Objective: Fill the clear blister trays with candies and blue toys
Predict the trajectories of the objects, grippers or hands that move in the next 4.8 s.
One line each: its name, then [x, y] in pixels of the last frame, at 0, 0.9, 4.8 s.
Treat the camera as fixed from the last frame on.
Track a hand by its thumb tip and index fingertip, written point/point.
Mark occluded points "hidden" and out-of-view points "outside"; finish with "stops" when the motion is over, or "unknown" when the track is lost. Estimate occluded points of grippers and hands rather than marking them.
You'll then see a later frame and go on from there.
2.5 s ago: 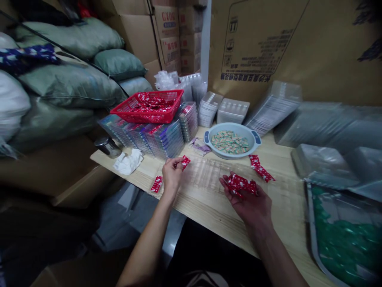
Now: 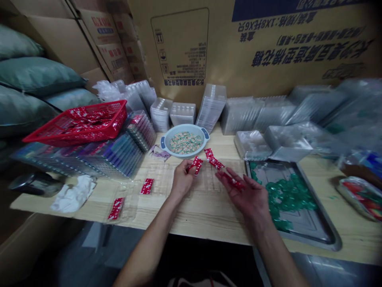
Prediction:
red candy packet: [197, 164] [201, 175] hidden
left hand: [197, 168]/[198, 167] [210, 193]/[206, 177] [193, 180]/[201, 187]
right hand: [243, 178]/[231, 169] [231, 180]/[224, 170] [193, 190]/[194, 190]

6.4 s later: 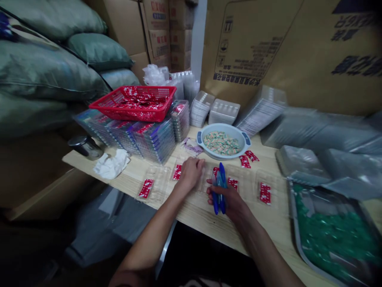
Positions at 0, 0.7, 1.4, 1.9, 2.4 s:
bunch of blue pen-shaped toys: [219, 190] [230, 186] [280, 180] [288, 187] [310, 182]
blue pen-shaped toy: hidden hidden [232, 177] [253, 188] [255, 185]
left hand: [205, 163]/[203, 169] [208, 161]/[208, 163] [234, 166]/[233, 166] [255, 175]/[252, 171] [296, 163]/[289, 170]
right hand: [210, 187]/[209, 183] [219, 184]/[221, 180] [264, 178]/[266, 173] [275, 184]/[277, 178] [294, 184]/[297, 177]

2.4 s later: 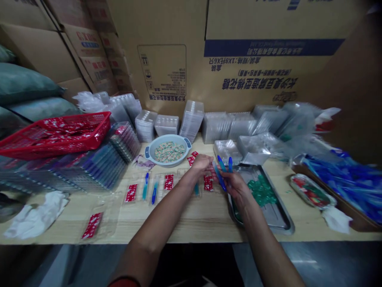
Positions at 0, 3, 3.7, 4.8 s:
blue pen-shaped toy: hidden [124, 200] hidden [114, 208]
left hand: [218, 156]/[217, 163] [131, 210]/[122, 197] [132, 203]/[126, 193] [171, 145]/[172, 146]

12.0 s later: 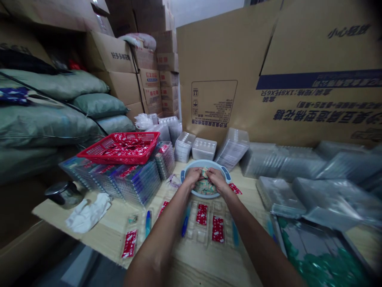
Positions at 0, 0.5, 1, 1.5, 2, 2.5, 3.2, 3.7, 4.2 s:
handful of small pale candies: [202, 173] [202, 173] [202, 174] [193, 170] [200, 172] [201, 172] [161, 196] [169, 191] [169, 193]
left hand: [205, 170]/[206, 170] [205, 169]/[203, 166] [207, 171]/[205, 168] [194, 166]/[196, 160] [202, 168]/[202, 165] [205, 169]/[203, 166] [161, 200]/[165, 197] [169, 196]/[172, 194] [174, 191]/[172, 192]

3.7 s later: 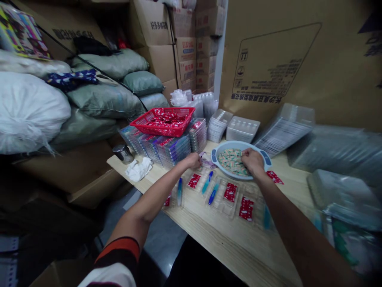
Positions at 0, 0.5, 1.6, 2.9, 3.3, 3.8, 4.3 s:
handful of small pale candies: hidden hidden hidden [235, 148] [235, 148] [244, 149] [225, 143]
left hand: [199, 168]/[201, 166] [203, 165]/[201, 165] [235, 142]/[237, 143] [238, 141]/[238, 142] [238, 142]/[237, 141] [249, 146]/[247, 147] [231, 139]/[230, 137]
right hand: [244, 158]/[241, 155] [239, 162]/[237, 158] [249, 149]/[246, 150] [244, 154]/[242, 149] [240, 159]/[240, 155] [248, 147]/[246, 148] [251, 149]/[246, 147]

